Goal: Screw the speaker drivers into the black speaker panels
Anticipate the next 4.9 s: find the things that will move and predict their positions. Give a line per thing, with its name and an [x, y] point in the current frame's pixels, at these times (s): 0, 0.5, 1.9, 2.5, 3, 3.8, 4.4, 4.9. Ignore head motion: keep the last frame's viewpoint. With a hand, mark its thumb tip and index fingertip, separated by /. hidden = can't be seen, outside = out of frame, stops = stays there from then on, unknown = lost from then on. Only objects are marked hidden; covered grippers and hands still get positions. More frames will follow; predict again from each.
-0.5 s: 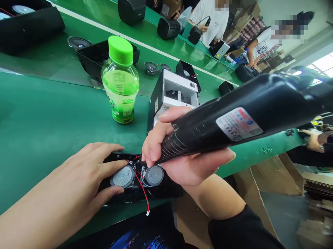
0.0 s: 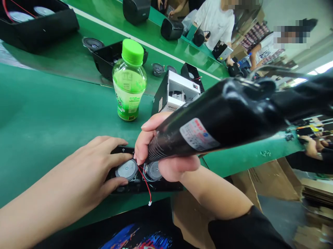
black electric screwdriver: [213, 123] [187, 132] hidden hidden hidden hidden hidden hidden
right hand: [202, 167]/[145, 131] [177, 172]/[146, 141] unknown

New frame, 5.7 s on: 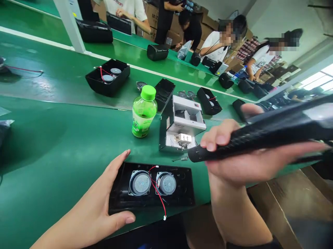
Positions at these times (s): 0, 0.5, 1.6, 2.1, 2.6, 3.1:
black electric screwdriver: [265, 131] [162, 142] [152, 146] [291, 142] [263, 114] hidden
left hand: [133, 208]/[124, 154] [136, 203]/[129, 155] [139, 200]/[132, 153] [132, 191]/[125, 152] [132, 194]/[124, 152] [134, 203]/[128, 152]

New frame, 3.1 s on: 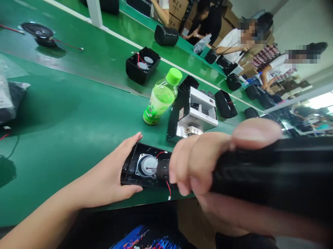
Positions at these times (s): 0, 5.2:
black electric screwdriver: [255, 173] [199, 137]
black speaker panel with two drivers: [156, 168] [127, 52]

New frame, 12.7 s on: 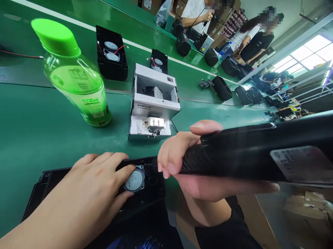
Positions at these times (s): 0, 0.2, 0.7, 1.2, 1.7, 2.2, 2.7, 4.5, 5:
black electric screwdriver: [250, 154] [242, 144] [229, 145] [220, 147] [209, 149] hidden [245, 197] hidden hidden
black speaker panel with two drivers: [99, 190] [99, 190] [99, 189] [106, 184] [108, 182] [110, 185] [106, 184] [109, 183] [106, 188]
left hand: [121, 185]/[130, 177] [121, 181]/[130, 174] [120, 182]/[129, 176] [125, 185]/[133, 174] [125, 184]/[132, 173] [124, 186]/[133, 172] [124, 186]/[134, 174] [125, 188]/[132, 175] [123, 184]/[135, 171]
right hand: [117, 177]/[129, 131] [217, 146]/[166, 126] [184, 141]/[153, 133] unknown

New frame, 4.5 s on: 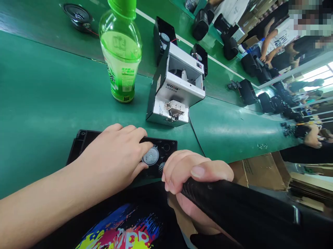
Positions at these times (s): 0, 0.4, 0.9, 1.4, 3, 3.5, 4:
black electric screwdriver: [245, 207] hidden [326, 22] hidden [214, 103] hidden hidden
left hand: [138, 161]/[145, 152] [139, 157]/[149, 148] [138, 178]/[147, 169] [129, 184]/[146, 170] [130, 179]/[147, 170] [134, 177]/[145, 165] unknown
right hand: [211, 184]/[195, 174] [223, 159]/[198, 126] unknown

